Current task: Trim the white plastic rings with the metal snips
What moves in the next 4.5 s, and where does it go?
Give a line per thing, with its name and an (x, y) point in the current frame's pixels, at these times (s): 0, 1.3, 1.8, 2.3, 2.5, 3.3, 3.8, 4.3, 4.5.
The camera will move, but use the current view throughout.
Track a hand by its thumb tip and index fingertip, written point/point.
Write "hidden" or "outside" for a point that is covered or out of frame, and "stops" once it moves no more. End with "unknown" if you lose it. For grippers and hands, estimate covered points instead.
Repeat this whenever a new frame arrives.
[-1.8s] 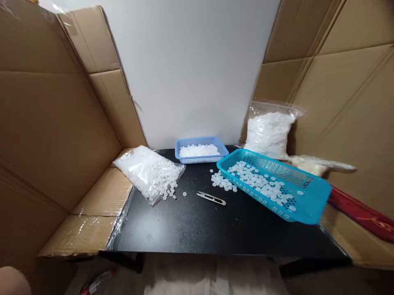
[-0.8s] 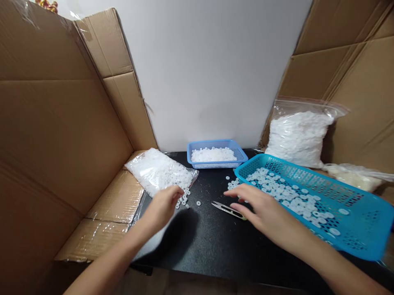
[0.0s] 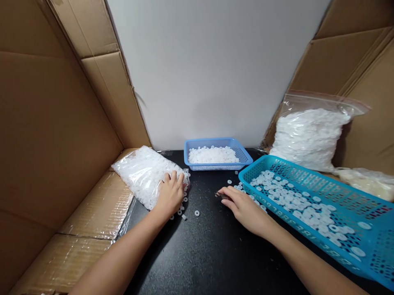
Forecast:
metal thread snips: (222, 196) (223, 189) (226, 202) (225, 205) (236, 201) (227, 206) (240, 199) (239, 203) (238, 206)
handful of white plastic rings: hidden (188, 190) (200, 204) (205, 208) (200, 208) (209, 204) (218, 196) (215, 197) (214, 199)
left hand: (183, 184)/(182, 178) (188, 175)/(189, 186) (199, 188)/(208, 194) (212, 187)/(208, 202) (209, 187)/(211, 197) (215, 195)/(215, 192) (211, 190)/(211, 202) (212, 192)/(213, 198) (215, 196)/(214, 201)
right hand: (223, 199)/(217, 199) (219, 189)/(212, 188) (212, 198)/(205, 194) (211, 204)/(211, 205) (214, 199)/(214, 200) (212, 204)/(212, 204) (217, 197)/(217, 194) (214, 198)/(217, 199) (213, 200)/(218, 201)

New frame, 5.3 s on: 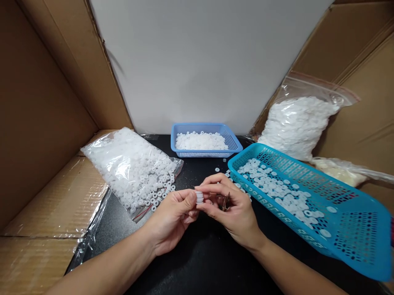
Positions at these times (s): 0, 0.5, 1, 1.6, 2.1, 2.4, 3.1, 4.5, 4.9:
metal thread snips: (225, 202) (222, 201) (225, 180) (218, 184) (211, 188) (207, 191) (208, 193) (211, 201) (211, 194)
handful of white plastic rings: (199, 197) (200, 192) (194, 185) (195, 190) (197, 191) (197, 191) (198, 193) (198, 197) (201, 199)
left hand: (202, 191)/(209, 203) (203, 191)/(202, 178) (195, 181)/(197, 180) (197, 182)/(201, 186) (201, 187)/(202, 187) (200, 186)/(202, 188) (201, 188)/(202, 189) (206, 198)/(204, 197) (208, 203)/(206, 200)
right hand: (197, 202)/(196, 192) (200, 195)/(198, 188) (218, 177)/(208, 179) (212, 186)/(208, 166) (217, 195)/(208, 172) (214, 195)/(202, 178) (213, 195)/(201, 180) (219, 199)/(202, 186) (220, 193)/(203, 179)

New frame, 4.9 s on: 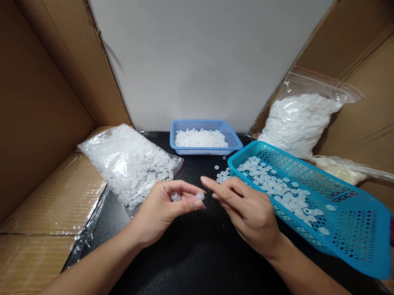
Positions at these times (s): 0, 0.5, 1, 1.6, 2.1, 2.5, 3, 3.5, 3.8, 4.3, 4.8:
metal thread snips: (211, 192) (233, 184) (223, 184) (222, 188) (224, 187) (220, 196) (210, 184) (204, 189) (204, 191) (204, 193) (209, 197)
handful of white plastic rings: (199, 197) (202, 197) (201, 194) (202, 197) (189, 196) (199, 196) (195, 190) (194, 188) (195, 190) (196, 192) (197, 193)
left hand: (207, 202)/(205, 198) (207, 200)/(209, 194) (207, 194)/(202, 184) (209, 199)/(213, 183) (197, 187)/(204, 186) (204, 190)/(205, 204) (200, 185)/(199, 186) (198, 185)/(199, 184) (201, 188)/(201, 185) (204, 189)/(203, 189) (204, 192)/(203, 191)
right hand: (219, 191)/(202, 177) (213, 185)/(209, 189) (208, 191)/(202, 193) (202, 199)/(207, 199) (208, 188)/(195, 191) (201, 193)/(193, 191) (215, 189)/(203, 166) (211, 194)/(199, 178) (211, 195)/(199, 179) (213, 196)/(199, 180) (217, 192)/(203, 178)

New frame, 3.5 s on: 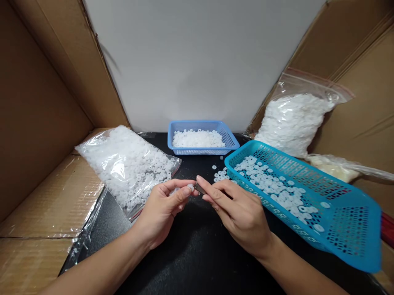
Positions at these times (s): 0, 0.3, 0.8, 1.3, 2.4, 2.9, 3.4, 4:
metal thread snips: (201, 189) (201, 191) (201, 193) (206, 197) (211, 184) (202, 193) (201, 194) (225, 184)
left hand: (195, 185)/(195, 184) (197, 188)/(197, 186) (200, 189)/(200, 189) (201, 192)/(200, 191) (201, 193)/(200, 194) (197, 190)/(195, 191) (201, 192)/(196, 194) (202, 196)/(201, 191)
right hand: (208, 194)/(196, 178) (208, 195)/(195, 180) (210, 196)/(196, 181) (213, 191)/(199, 179) (213, 191)/(202, 169) (209, 195)/(200, 181) (209, 196)/(198, 182) (207, 187)/(205, 190)

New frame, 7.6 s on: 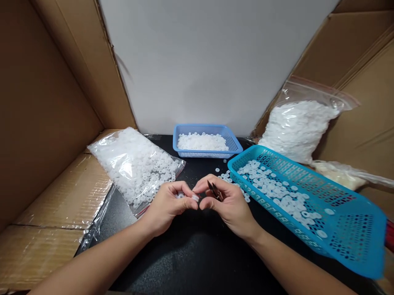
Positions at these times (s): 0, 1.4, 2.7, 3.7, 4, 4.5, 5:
metal thread snips: (215, 191) (211, 184) (215, 182) (222, 196) (221, 196) (223, 195) (223, 193)
left hand: (205, 203)/(194, 203) (202, 196)/(199, 197) (186, 191)/(191, 184) (198, 189)/(203, 196) (199, 193)/(195, 202) (201, 195)/(197, 205) (201, 193)/(197, 205)
right hand: (195, 201)/(195, 194) (200, 196)/(199, 190) (199, 191)/(199, 188) (196, 195)/(196, 194) stops

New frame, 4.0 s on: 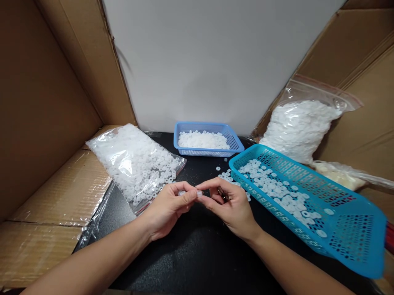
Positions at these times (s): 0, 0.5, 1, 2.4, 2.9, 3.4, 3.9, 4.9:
metal thread snips: (223, 194) (225, 193) (225, 191) (224, 193) (202, 169) (197, 131) (200, 193) (216, 195)
handful of white plastic rings: (198, 193) (200, 194) (199, 193) (195, 192) (180, 196) (179, 192) (182, 196) (198, 197)
left hand: (201, 190)/(196, 200) (204, 193)/(198, 202) (203, 190)/(198, 203) (203, 193)/(198, 192) (190, 182)/(192, 177) (179, 179)/(189, 177) (182, 180)/(193, 178) (201, 193)/(198, 207)
right hand: (197, 194)/(195, 191) (197, 195)/(194, 191) (197, 194)/(194, 192) (203, 186)/(201, 187) (191, 167)/(196, 175) (195, 136)/(193, 137) (185, 198)/(183, 194) (194, 204)/(197, 195)

